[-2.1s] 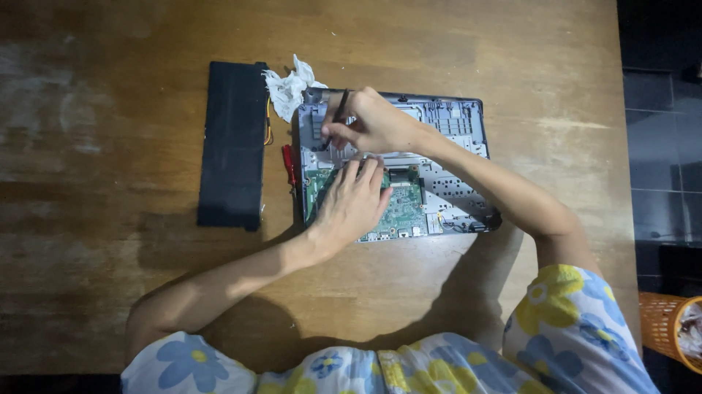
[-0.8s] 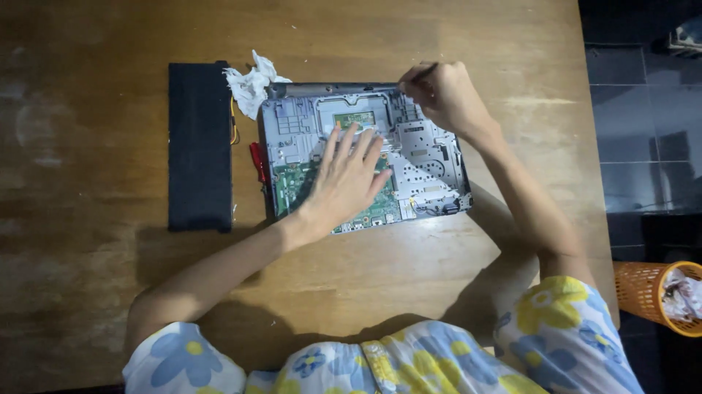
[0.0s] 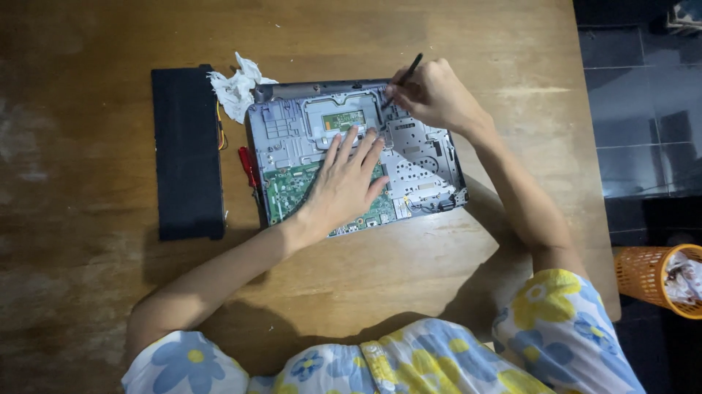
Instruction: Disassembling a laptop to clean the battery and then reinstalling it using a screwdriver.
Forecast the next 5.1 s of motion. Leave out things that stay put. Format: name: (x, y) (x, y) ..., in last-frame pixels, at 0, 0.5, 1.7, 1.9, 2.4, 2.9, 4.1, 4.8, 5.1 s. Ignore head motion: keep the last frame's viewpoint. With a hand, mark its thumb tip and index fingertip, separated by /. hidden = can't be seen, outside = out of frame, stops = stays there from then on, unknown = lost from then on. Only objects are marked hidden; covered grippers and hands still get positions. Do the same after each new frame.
thin black cleaning brush: (403, 80) (402, 76) (345, 82) (332, 83) (334, 78) (387, 79) (388, 83) (396, 65) (397, 69)
right hand: (387, 93)/(389, 95) (385, 85)/(383, 87) (337, 92)/(328, 93) (324, 92)/(315, 92) (330, 87)/(325, 91) (382, 96)/(379, 101) (374, 105)/(380, 114) (392, 79)/(387, 86) (388, 83)/(388, 89)

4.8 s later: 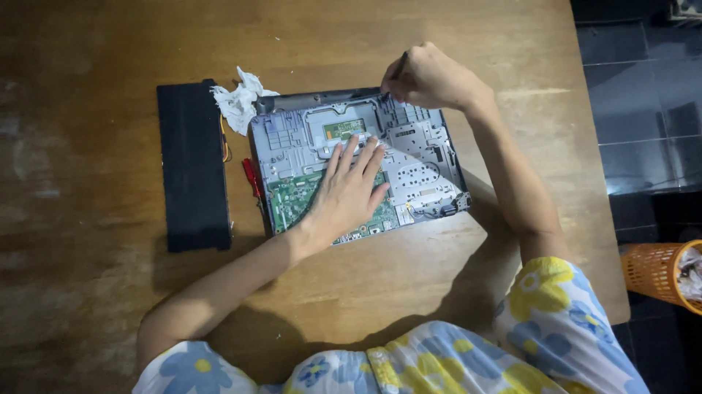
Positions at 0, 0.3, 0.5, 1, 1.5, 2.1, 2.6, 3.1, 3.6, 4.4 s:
thin black cleaning brush: (395, 74) (395, 78) (396, 79) (391, 73) (388, 74) (399, 74) (406, 77) (405, 71) (417, 62) (433, 74)
right hand: (391, 88)/(387, 95) (387, 92)/(387, 98) (389, 91)/(390, 104) (385, 86)/(378, 88) (380, 86)/(372, 86) (390, 85)/(386, 91) (395, 88)/(395, 99) (400, 82)/(390, 88) (402, 72)/(399, 76) (417, 82)/(415, 87)

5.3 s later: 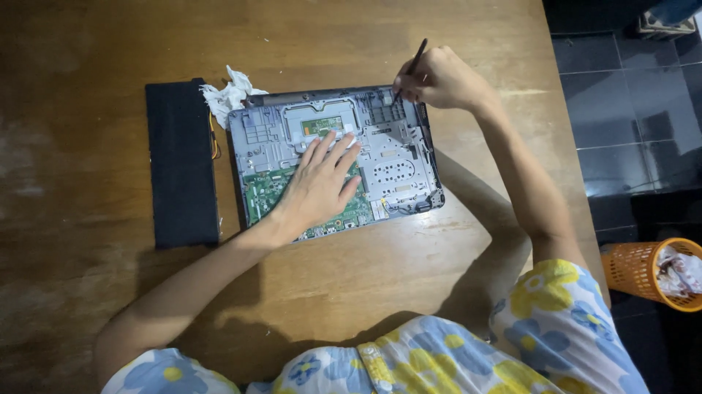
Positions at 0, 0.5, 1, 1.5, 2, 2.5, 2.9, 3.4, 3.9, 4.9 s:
thin black cleaning brush: (410, 71) (421, 70) (426, 70) (427, 73) (427, 66) (428, 70) (434, 70) (429, 74) (422, 75) (394, 91)
left hand: (359, 178)/(359, 144) (360, 177)/(359, 143) (373, 203)/(366, 156) (277, 153)/(258, 116) (266, 152)/(260, 120) (269, 148)/(262, 123) stops
right hand: (402, 82)/(401, 96) (417, 77)/(406, 88) (411, 80)/(411, 92) (414, 84)/(413, 90) (411, 76)/(410, 84) (415, 76)/(417, 91) (419, 78)/(421, 91) (420, 85)/(422, 91) (412, 80)/(411, 90) (381, 101)/(381, 106)

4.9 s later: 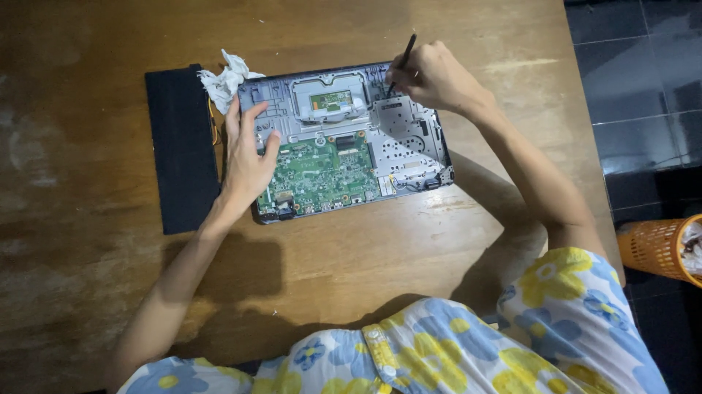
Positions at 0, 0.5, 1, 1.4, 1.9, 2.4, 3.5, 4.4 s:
thin black cleaning brush: (401, 65) (317, 37) (416, 56) (401, 65) (395, 71) (396, 59) (432, 49) (433, 49)
left hand: (275, 133)/(268, 107) (424, 194)/(429, 182) (332, 146)/(343, 128) (335, 149)/(342, 131) stops
right hand: (389, 76)/(388, 82) (304, 34)/(286, 30) (415, 65)/(402, 68) (392, 75)/(387, 81) (383, 85)/(381, 86) (386, 66)/(385, 79) (423, 60)/(418, 72) (425, 54)/(425, 72)

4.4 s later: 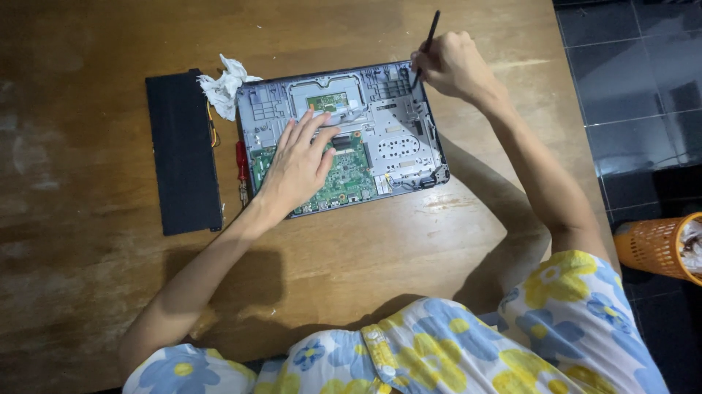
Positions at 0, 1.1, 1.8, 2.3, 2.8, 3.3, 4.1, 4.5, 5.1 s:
thin black cleaning brush: (426, 50) (439, 84) (403, 95) (319, 94) (250, 154) (183, 214) stops
flat black laptop battery: (183, 152) (183, 152) (183, 152) (183, 152) (181, 155) (174, 148) (226, 118) (284, 130) (291, 113)
crumpled white tissue: (226, 85) (226, 85) (226, 85) (226, 85) (226, 85) (218, 95) (216, 134) (265, 135) (271, 122)
left hand: (332, 150)/(338, 131) (331, 149)/(338, 130) (315, 149)/(327, 141) (216, 159)/(168, 127) (206, 156)/(143, 110) (207, 154)/(115, 99) (189, 95)/(187, 86) (251, 106)/(260, 104) (259, 93)/(266, 94)
right hand: (417, 55)/(418, 73) (425, 91)/(427, 100) (388, 105)/(392, 117) (333, 80)/(330, 82) (219, 154)/(227, 159) (230, 107)/(213, 77) (229, 151)/(219, 141) (276, 138)/(278, 142) (300, 99)/(297, 98)

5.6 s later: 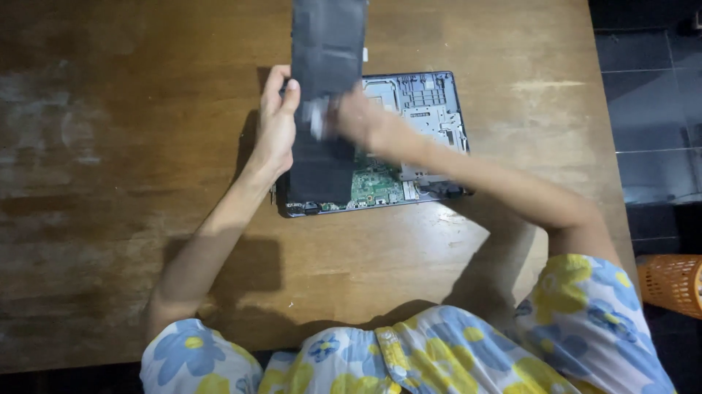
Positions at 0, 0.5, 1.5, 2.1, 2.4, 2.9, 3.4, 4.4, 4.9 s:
flat black laptop battery: (326, 95) (330, 94) (333, 128) (324, 122) (302, 109) (312, 107) (300, 116) (308, 123) (304, 122)
crumpled white tissue: (318, 117) (320, 148) (321, 188) (331, 226) (323, 164) (301, 138) (286, 145) (322, 104) (370, 44)
left hand: (294, 81)/(302, 82) (299, 83)/(302, 81) (299, 109)/(300, 100) (294, 100)/(294, 88) (322, 87)/(334, 89) (325, 126)/(327, 128) (305, 137)/(318, 145) (311, 112)/(331, 151) (337, 115)/(378, 123)
right hand: (340, 128)/(332, 125) (338, 155)/(336, 158) (335, 200)/(332, 196) (339, 231)/(335, 228) (345, 165)/(331, 168) (310, 149)/(311, 144) (298, 156)/(297, 151) (336, 105)/(330, 118) (378, 50)/(379, 46)

